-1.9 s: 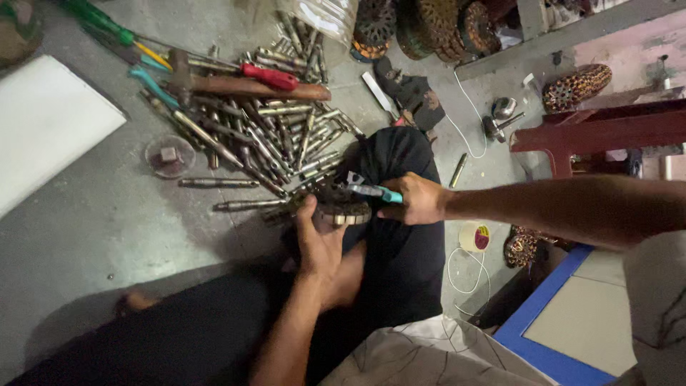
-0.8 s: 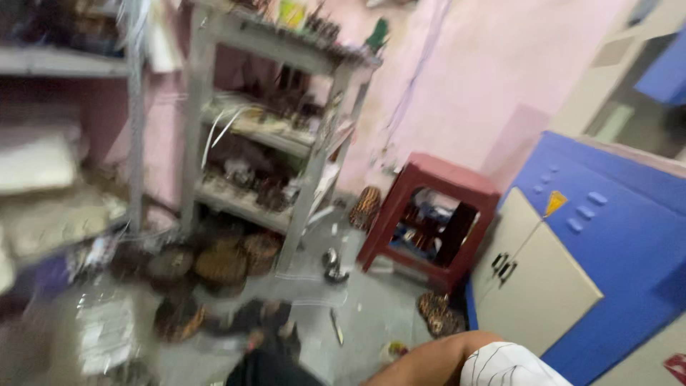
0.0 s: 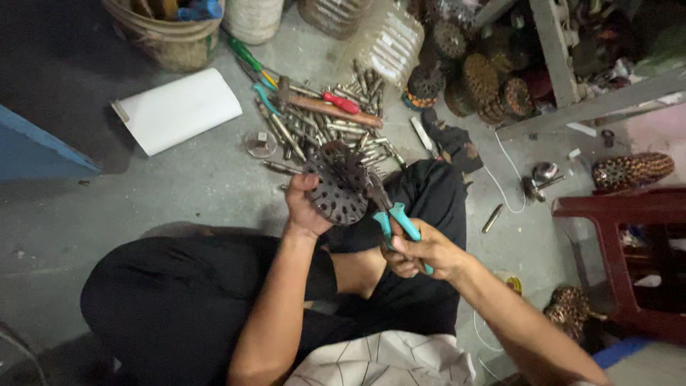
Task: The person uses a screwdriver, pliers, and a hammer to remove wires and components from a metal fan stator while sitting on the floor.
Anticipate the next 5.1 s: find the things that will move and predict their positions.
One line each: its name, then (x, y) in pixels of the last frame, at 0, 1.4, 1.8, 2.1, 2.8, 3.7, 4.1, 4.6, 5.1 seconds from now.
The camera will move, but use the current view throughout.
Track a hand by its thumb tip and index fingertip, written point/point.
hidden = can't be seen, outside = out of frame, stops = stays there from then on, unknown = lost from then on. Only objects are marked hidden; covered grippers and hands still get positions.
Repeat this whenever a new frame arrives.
slotted metal fan stator: (337, 189) (301, 189) (318, 174) (318, 172) (266, 177) (208, 176) (211, 176) (219, 177) (225, 173)
teal-handled pliers: (390, 216) (355, 249) (354, 238) (355, 233) (315, 240) (417, 144) (411, 151) stops
red-handled screwdriver: (326, 96) (326, 96) (326, 96) (326, 96) (326, 96) (326, 96) (326, 96) (359, 111) (324, 244)
left hand: (310, 178)/(341, 155) (252, 143)/(321, 127) (303, 186)/(307, 143) (309, 182)/(307, 148) (218, 162)/(262, 123) (178, 168)/(213, 142) (178, 166)/(217, 140) (168, 170)/(207, 141) (178, 167)/(222, 135)
right hand: (392, 240)/(399, 246) (370, 246)/(351, 267) (358, 284)/(373, 269) (352, 273)/(371, 262) (331, 271)/(319, 258) (413, 170)/(424, 150) (383, 152)/(389, 139) (363, 126)/(367, 126) (351, 268)/(336, 276)

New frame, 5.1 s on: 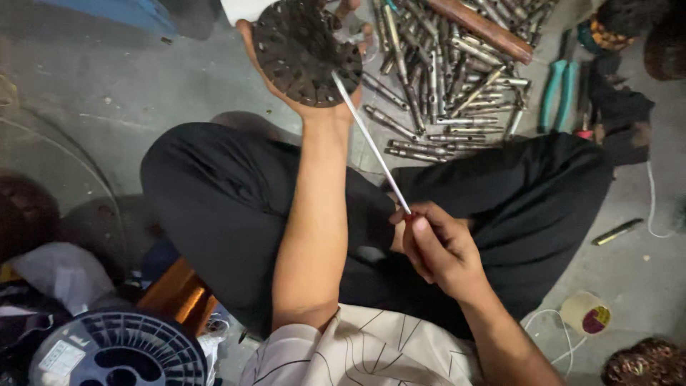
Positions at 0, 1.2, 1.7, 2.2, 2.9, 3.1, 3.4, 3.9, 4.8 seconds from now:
slotted metal fan stator: (305, 54) (304, 96) (304, 96) (305, 83) (433, 89) (407, 90) (341, 57) (347, 55) (399, 57)
red-handled screwdriver: (394, 188) (363, 183) (481, 146) (447, 155) (495, 125) (491, 133) (444, 171) (435, 169) (418, 167)
left hand: (240, 34)/outside (358, 13)/(343, 7) (342, 77)/(274, 16) (297, 76)/(283, 42) (379, 26)/(449, 22) (350, 30)/(448, 6) (269, 22)/outside (283, 1)/outside (348, 51)/outside
right hand: (419, 220)/(397, 221) (376, 210)/(378, 194) (451, 170)/(458, 167) (427, 175)/(432, 173) (443, 138)/(466, 128) (434, 156)/(454, 135) (434, 202)/(441, 159) (441, 193)/(432, 159) (406, 181)/(419, 196)

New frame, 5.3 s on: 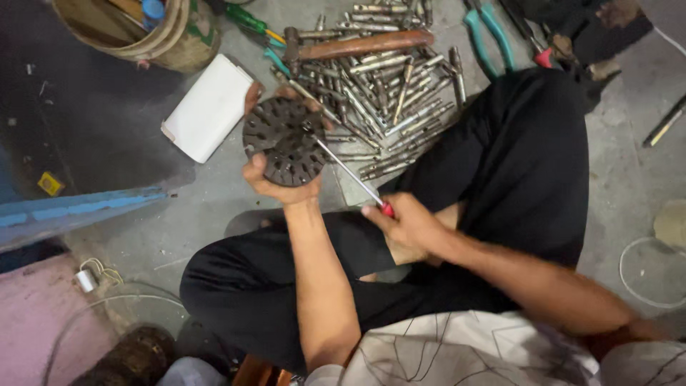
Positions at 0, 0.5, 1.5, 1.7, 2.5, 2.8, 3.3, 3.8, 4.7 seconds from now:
slotted metal fan stator: (285, 142) (257, 167) (211, 240) (236, 212) (267, 179) (275, 121) (236, 146) (231, 194) (198, 211)
red-handled screwdriver: (374, 197) (365, 146) (347, 248) (364, 216) (295, 249) (295, 193) (379, 260) (391, 247) (359, 248)
left hand: (259, 160)/(253, 88) (236, 170)/(213, 128) (178, 255)/(181, 160) (208, 229)/(211, 144) (216, 196)/(220, 122) (298, 172)/(261, 113) (206, 179)/(227, 118) (208, 210)/(211, 180) (247, 223)/(171, 197)
right hand: (367, 213)/(382, 221) (387, 159)/(403, 157) (359, 270)/(367, 282) (363, 237)/(374, 246) (301, 254)/(304, 275) (287, 219)/(291, 220) (404, 295)/(394, 262) (418, 274)/(399, 244) (387, 281)/(369, 257)

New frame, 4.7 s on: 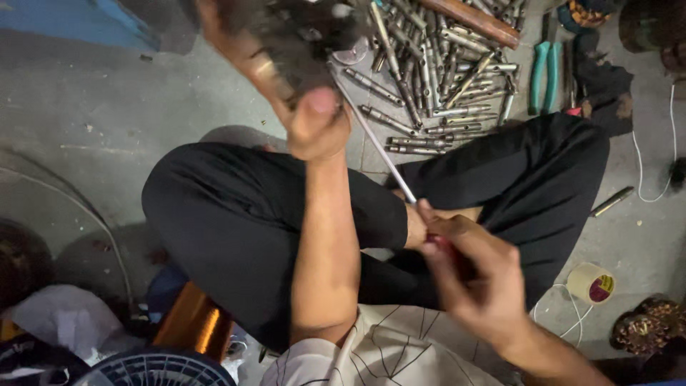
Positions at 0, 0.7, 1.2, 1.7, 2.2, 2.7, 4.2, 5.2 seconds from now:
slotted metal fan stator: (300, 45) (263, 51) (259, 52) (273, 47) (278, 46) (259, 44) (297, 40) (306, 24)
red-handled screwdriver: (409, 195) (436, 203) (427, 197) (412, 191) (427, 193) (427, 193) (428, 188) (412, 176)
left hand: (334, 101)/(238, 10) (270, 96)/(272, 38) (264, 95)/(269, 43) (274, 92)/(230, 13) (198, 67)/outside (226, 76)/(235, 15) (303, 71)/outside (256, 37)/outside
right hand: (424, 239)/(421, 208) (460, 252)/(459, 212) (450, 246)/(445, 205) (430, 228)/(430, 196) (434, 224)/(436, 185) (442, 234)/(444, 197) (438, 222)/(433, 182) (426, 207)/(409, 176)

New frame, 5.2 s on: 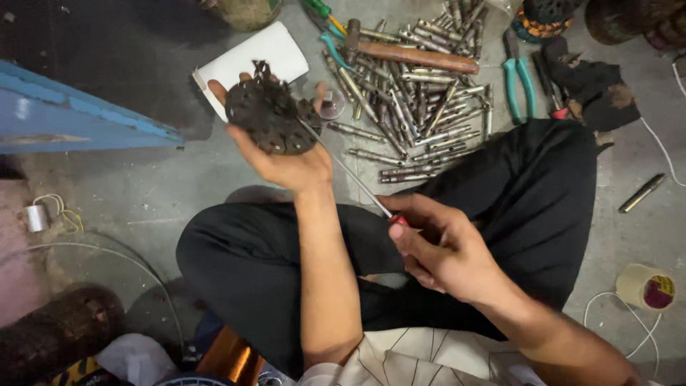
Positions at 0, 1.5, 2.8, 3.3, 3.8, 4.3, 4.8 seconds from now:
slotted metal fan stator: (272, 115) (278, 125) (283, 114) (291, 110) (277, 121) (287, 129) (283, 125)
red-handled screwdriver: (381, 206) (397, 221) (365, 228) (425, 175) (423, 203) (422, 232) (418, 224)
left hand: (235, 134)/(216, 88) (222, 134)/(283, 92) (253, 138)/(225, 91) (317, 130)/(263, 73) (224, 127)/(249, 92) (219, 134)/(270, 80) (223, 132)/(281, 82)
right hand: (397, 230)/(380, 207) (416, 252)/(407, 221) (369, 257)/(364, 218) (439, 202)/(410, 172) (417, 223)/(386, 183) (445, 267)/(425, 231) (435, 257)/(422, 217)

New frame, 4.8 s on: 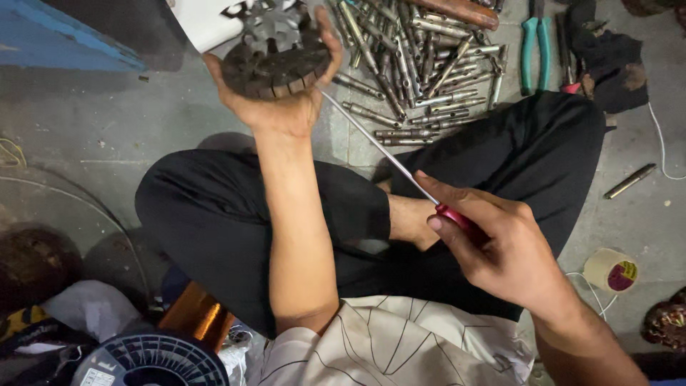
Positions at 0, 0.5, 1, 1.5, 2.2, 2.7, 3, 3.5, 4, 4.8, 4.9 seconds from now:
slotted metal fan stator: (275, 56) (267, 58) (285, 70) (301, 68) (321, 85) (319, 101) (305, 102) (295, 111) (277, 70) (274, 71) (263, 64)
red-handled screwdriver: (420, 189) (413, 188) (415, 187) (395, 187) (436, 176) (402, 186) (398, 185) (372, 193) (365, 171) (368, 173) (364, 163)
left hand: (200, 54)/outside (227, 47)/(291, 3) (262, 35)/(322, 17) (248, 52)/(291, 22) (275, 35)/(348, 51) (277, 57)/(311, 48) (251, 53)/(296, 55) (250, 46)/(292, 69) (201, 75)/outside (207, 89)/outside (199, 85)/outside
right hand: (434, 225)/(427, 182) (431, 231)/(423, 186) (432, 222)/(424, 179) (417, 221)/(407, 185) (452, 208)/(444, 177) (414, 211)/(402, 176) (418, 216)/(402, 175) (389, 229)/(377, 193) (371, 199)/(373, 173) (410, 200)/(371, 203) (432, 207)/(401, 181)

